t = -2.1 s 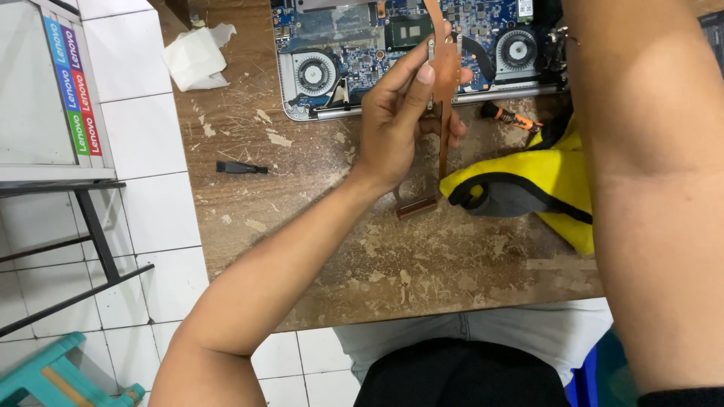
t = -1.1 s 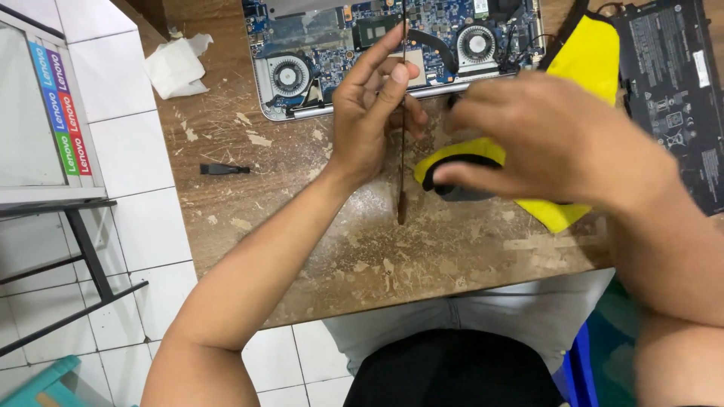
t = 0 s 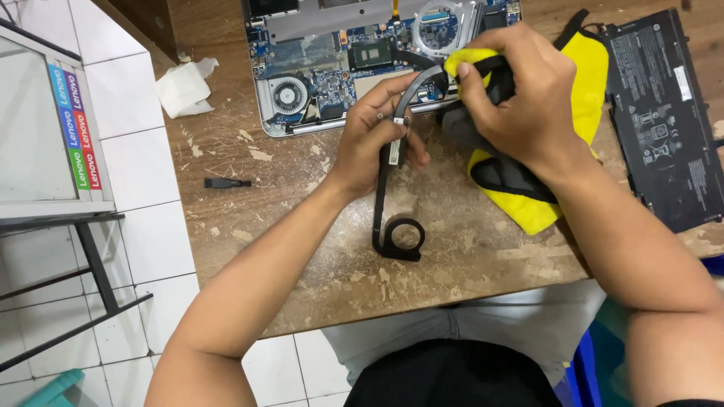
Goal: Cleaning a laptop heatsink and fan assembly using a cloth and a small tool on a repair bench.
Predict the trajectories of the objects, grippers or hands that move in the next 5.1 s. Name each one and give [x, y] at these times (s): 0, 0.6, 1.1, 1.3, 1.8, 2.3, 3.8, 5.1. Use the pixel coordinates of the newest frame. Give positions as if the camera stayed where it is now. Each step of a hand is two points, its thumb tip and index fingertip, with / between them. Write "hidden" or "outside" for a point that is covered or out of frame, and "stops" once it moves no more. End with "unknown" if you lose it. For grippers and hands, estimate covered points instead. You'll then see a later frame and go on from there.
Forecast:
yellow and grey cloth: [549, 124] [549, 131] [559, 128] [563, 123] [562, 118] [553, 126] [544, 126] [537, 124]
left hand: [403, 128]/[419, 79] [420, 125]/[435, 85] [419, 123]/[434, 81] [415, 121]/[434, 82] [418, 121]/[435, 84] [394, 105]/[430, 89] [372, 94]/[439, 94] [370, 91]/[440, 93]
right hand: [463, 64]/[474, 56] [445, 91]/[455, 78] [467, 79]/[472, 69] [476, 80]/[482, 73] [443, 93]/[446, 81] [429, 102]/[431, 94] [404, 153]/[403, 142] [397, 155]/[395, 146]

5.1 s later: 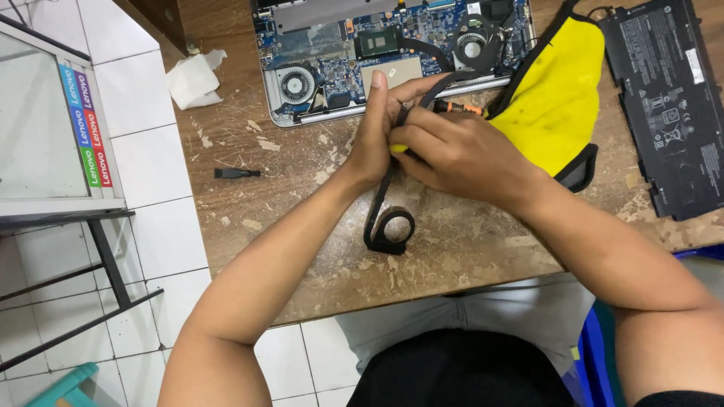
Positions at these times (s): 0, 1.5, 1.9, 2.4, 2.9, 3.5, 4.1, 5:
black and copper laptop heatsink: [396, 130] [401, 119] [406, 124] [407, 122] [403, 116] [406, 123] [409, 138] [409, 141]
yellow and grey cloth: [547, 104] [549, 101] [553, 102] [557, 97] [556, 100] [559, 103] [546, 142] [583, 100]
left hand: [378, 77]/[448, 78] [382, 75]/[436, 71] [377, 76]/[438, 73] [368, 75]/[438, 74] [367, 73]/[436, 71] [373, 75]/[437, 69] [435, 105]/[440, 72] [437, 113]/[447, 86]
right hand: [405, 142]/[404, 133] [420, 139]/[416, 127] [424, 141]/[420, 128] [426, 119]/[427, 113] [418, 134]/[415, 125] [425, 142]/[420, 122] [496, 69]/[516, 57] [481, 83]/[500, 73]

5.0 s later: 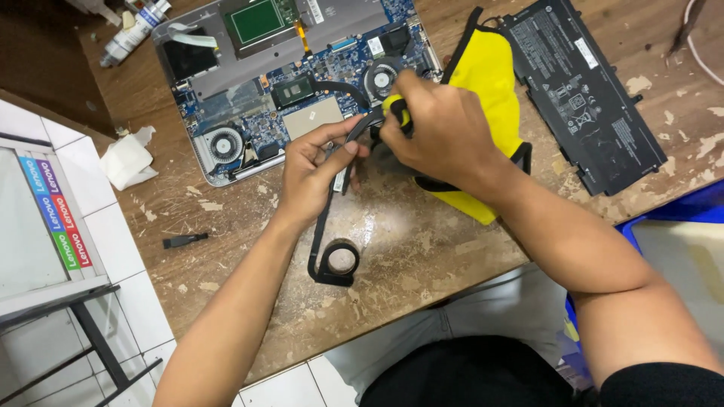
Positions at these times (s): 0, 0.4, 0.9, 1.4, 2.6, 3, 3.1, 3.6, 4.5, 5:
yellow and grey cloth: [484, 107] [485, 101] [477, 107] [474, 107] [482, 110] [492, 115] [494, 123] [490, 130] [482, 144] [492, 138]
left hand: [356, 145]/[362, 117] [353, 145]/[358, 118] [321, 126]/[356, 119] [314, 127]/[357, 120] [321, 125]/[356, 113] [329, 126]/[352, 109] [340, 131]/[354, 112] [342, 139]/[360, 120] [343, 145]/[361, 126] [338, 155]/[362, 133]
right hand: [391, 109]/[405, 97] [393, 117]/[399, 104] [359, 144]/[355, 130] [361, 151]/[353, 137] [389, 106]/[402, 96] [405, 101]/[424, 93] [415, 94]/[434, 84] unknown

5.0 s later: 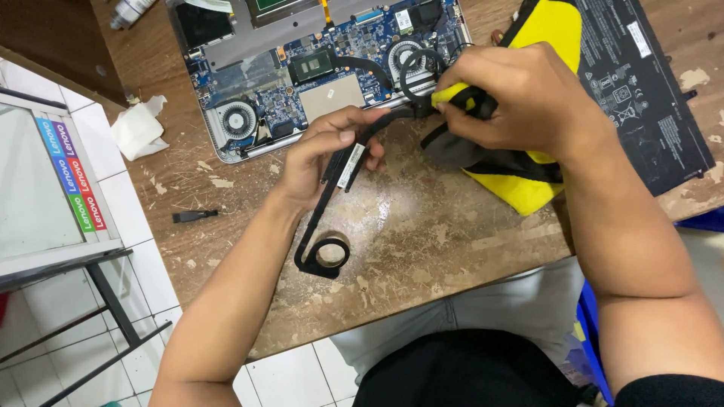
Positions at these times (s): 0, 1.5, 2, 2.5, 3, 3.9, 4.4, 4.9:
black and copper laptop heatsink: [346, 164] [322, 185] [317, 187] [317, 187] [327, 190] [337, 200] stops
yellow and grey cloth: [523, 130] [534, 95] [532, 88] [533, 86] [529, 87] stops
left hand: [354, 138]/[381, 115] [346, 165]/[391, 127] [338, 167]/[387, 129] [340, 164]/[387, 127] [353, 167]/[394, 131] [364, 178]/[407, 153] stops
right hand: [443, 105]/[443, 94] [420, 109]/[423, 104] [419, 117]/[423, 110] [416, 117]/[420, 112] [410, 125]/[411, 116] [401, 141]/[400, 128] [400, 130]/[403, 120] [405, 117]/[411, 112]

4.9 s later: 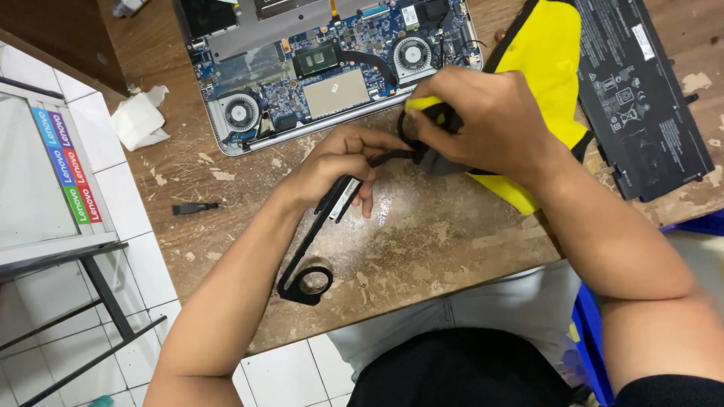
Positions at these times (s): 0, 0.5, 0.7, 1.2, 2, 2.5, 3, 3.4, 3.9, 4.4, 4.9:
left hand: [368, 177]/[413, 151] [366, 178]/[411, 151] [365, 179]/[410, 150] [363, 175]/[409, 149] [360, 175]/[407, 146] [358, 173]/[405, 142] [357, 171]/[402, 138] [364, 173]/[409, 143] stops
right hand: [413, 117]/[420, 111] [423, 103]/[431, 99] [422, 104]/[432, 99] [430, 87]/[442, 82] [434, 98]/[441, 91] [432, 108]/[437, 101] [438, 126]/[435, 120] [416, 95]/[429, 88] [400, 118]/[408, 113] [405, 127]/[407, 126] [407, 143]/[414, 130]

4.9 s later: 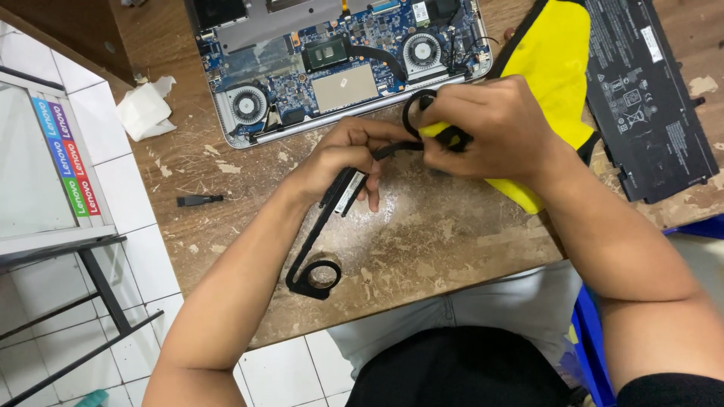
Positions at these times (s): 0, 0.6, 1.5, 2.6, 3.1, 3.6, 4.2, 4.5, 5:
black and copper laptop heatsink: [344, 191] [342, 187] [343, 190] [338, 184] [338, 180] stops
yellow and grey cloth: [543, 88] [549, 91] [551, 93] [541, 113] [554, 96] [548, 96] [543, 108] [548, 94] [552, 98]
left hand: [371, 168]/[418, 140] [368, 170]/[414, 139] [365, 170]/[415, 141] [362, 164]/[409, 131] [361, 159]/[407, 126] [361, 148]/[401, 116] stops
right hand: [415, 139]/[423, 126] [439, 134]/[433, 128] [440, 94]/[448, 95] [453, 70]/[468, 77] [437, 87]/[450, 90] [422, 107]/[431, 104] [444, 69]/[456, 67] [428, 103]/[435, 100] [439, 93]/[448, 92]

